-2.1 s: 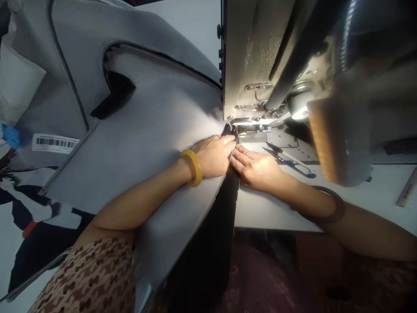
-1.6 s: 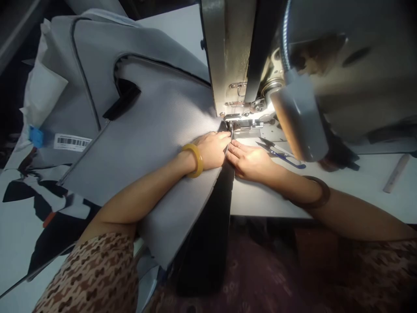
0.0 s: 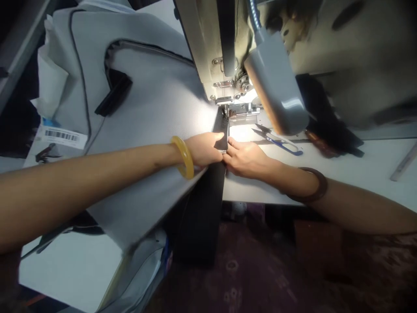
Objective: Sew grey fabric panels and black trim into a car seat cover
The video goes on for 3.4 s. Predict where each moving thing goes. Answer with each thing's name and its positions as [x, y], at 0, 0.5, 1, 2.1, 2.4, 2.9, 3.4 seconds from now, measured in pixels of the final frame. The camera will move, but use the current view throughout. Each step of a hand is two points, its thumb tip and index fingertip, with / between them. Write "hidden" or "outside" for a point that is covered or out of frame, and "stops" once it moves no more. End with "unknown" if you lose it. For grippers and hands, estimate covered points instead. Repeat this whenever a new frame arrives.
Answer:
grey fabric seat cover with black trim: [147, 113] [148, 116] [145, 113] [143, 116] [141, 119] [143, 115] [136, 111]
right hand: [226, 157]/[224, 156] [226, 161]/[224, 162] [222, 172]/[217, 166] [222, 170]/[219, 166] [221, 174]/[221, 173] stops

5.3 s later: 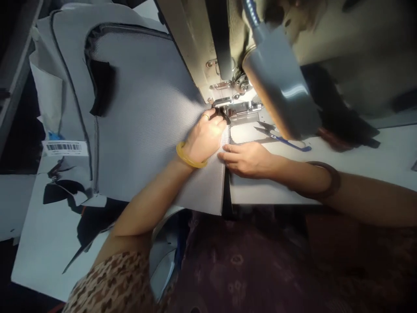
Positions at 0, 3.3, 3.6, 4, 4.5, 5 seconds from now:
grey fabric seat cover with black trim: [134, 109] [129, 100] [131, 95] [137, 90] [136, 89] [135, 98]
left hand: [217, 129]/[224, 126] [221, 151]/[227, 142] [221, 145]/[228, 136] [218, 135]/[224, 131] [215, 159]/[225, 152] [224, 167]/[228, 163]
right hand: [227, 162]/[228, 165] [231, 157]/[227, 155] unknown

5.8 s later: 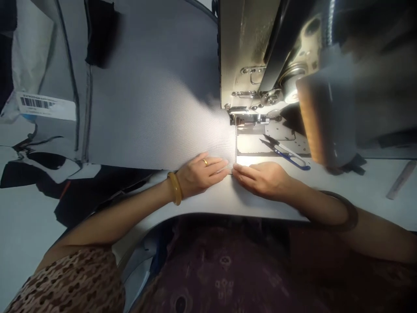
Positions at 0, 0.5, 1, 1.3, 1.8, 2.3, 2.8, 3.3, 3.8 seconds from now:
grey fabric seat cover with black trim: [134, 83] [136, 67] [136, 59] [135, 59] [132, 59] [137, 55] [120, 43] [110, 73] [52, 170]
left hand: [216, 174]/[227, 173] [218, 157]/[226, 157] [218, 141]/[227, 144] [216, 136]/[226, 137] [216, 130]/[224, 132] [222, 128]/[230, 128] [162, 123]/[154, 107] [148, 158]/[152, 156] [130, 247]/[135, 226]
right hand: [242, 174]/[235, 174] [240, 163]/[234, 155] [241, 147]/[233, 141] [240, 146]/[234, 137] [240, 147]/[235, 139] [244, 145]/[239, 137] [328, 161]/[321, 162] unknown

